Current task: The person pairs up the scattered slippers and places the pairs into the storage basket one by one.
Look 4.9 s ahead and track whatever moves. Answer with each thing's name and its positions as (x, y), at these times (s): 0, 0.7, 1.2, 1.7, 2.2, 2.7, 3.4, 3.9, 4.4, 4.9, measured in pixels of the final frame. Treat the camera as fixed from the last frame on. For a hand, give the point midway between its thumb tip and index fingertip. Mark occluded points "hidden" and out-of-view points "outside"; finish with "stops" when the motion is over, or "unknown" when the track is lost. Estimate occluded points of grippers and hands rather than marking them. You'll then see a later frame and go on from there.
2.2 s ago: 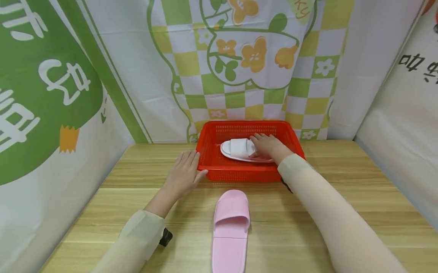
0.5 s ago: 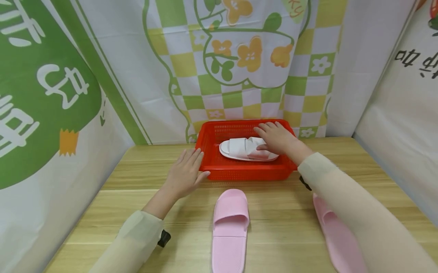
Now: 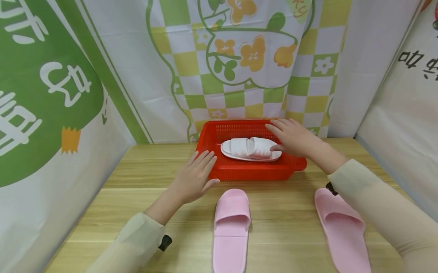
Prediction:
pink slipper: (344, 231) (344, 231) (344, 231) (344, 231) (344, 231) (344, 231) (344, 220) stops
left hand: (211, 168) (224, 185) (230, 206) (228, 209) (232, 213) stops
right hand: (262, 138) (283, 148) (292, 159) (309, 170) (321, 187) (334, 197) (334, 210) (333, 211) stops

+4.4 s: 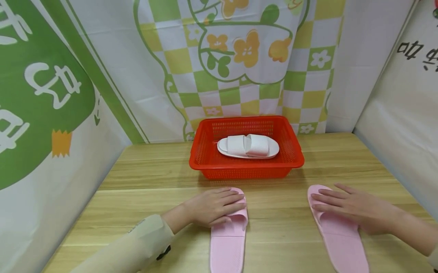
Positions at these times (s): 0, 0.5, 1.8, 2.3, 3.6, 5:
pink slipper: (229, 232) (229, 232) (226, 230) (223, 227) (227, 209) (230, 201)
pink slipper: (339, 228) (337, 227) (321, 224) (316, 220) (299, 201) (271, 186)
right hand: (326, 208) (328, 206) (316, 206) (311, 202) (300, 189) (279, 181)

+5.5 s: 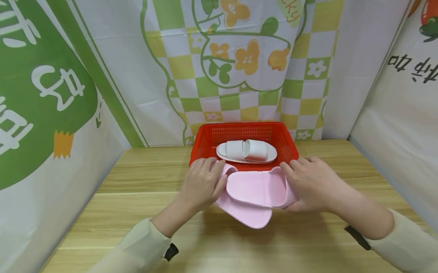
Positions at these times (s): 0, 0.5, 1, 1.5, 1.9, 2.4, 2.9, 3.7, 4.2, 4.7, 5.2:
pink slipper: (231, 202) (234, 206) (235, 205) (235, 203) (235, 202) (236, 202) (235, 201) (232, 199) (231, 197) (230, 193) (230, 182)
pink slipper: (268, 188) (263, 186) (260, 184) (258, 182) (256, 182) (254, 181) (252, 181) (249, 180) (248, 179) (245, 178) (243, 177)
right hand: (278, 188) (270, 186) (267, 179) (266, 178) (261, 180) (256, 179) (250, 179) (244, 179) (240, 177) (237, 175) (234, 175)

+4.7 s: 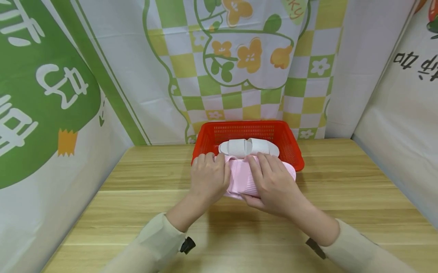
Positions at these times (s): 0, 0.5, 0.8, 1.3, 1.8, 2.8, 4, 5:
pink slipper: (232, 192) (232, 181) (233, 176) (233, 175) (233, 175) (234, 175) (235, 170) (237, 166)
pink slipper: (247, 177) (245, 176) (244, 175) (244, 175) (245, 175) (245, 175) (249, 173) (257, 165)
left hand: (218, 162) (218, 163) (220, 163) (220, 163) (221, 164) (222, 165) (228, 162) (213, 161)
right hand: (239, 174) (236, 173) (235, 172) (235, 173) (235, 173) (233, 173) (238, 170) (247, 163)

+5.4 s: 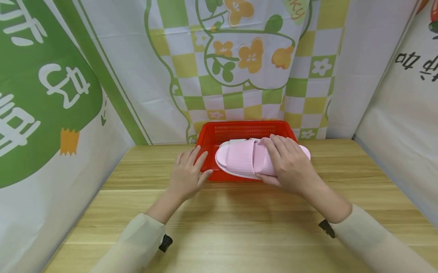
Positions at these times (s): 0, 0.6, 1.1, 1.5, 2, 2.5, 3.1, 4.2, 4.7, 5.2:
pink slipper: (244, 159) (244, 147) (242, 144) (240, 143) (237, 144) (234, 149) stops
pink slipper: (263, 158) (261, 146) (258, 141) (255, 141) (251, 142) (247, 145) (246, 146) (246, 150) stops
right hand: (254, 155) (253, 144) (249, 140) (246, 139) (242, 140) (237, 143) (236, 145) (237, 148) stops

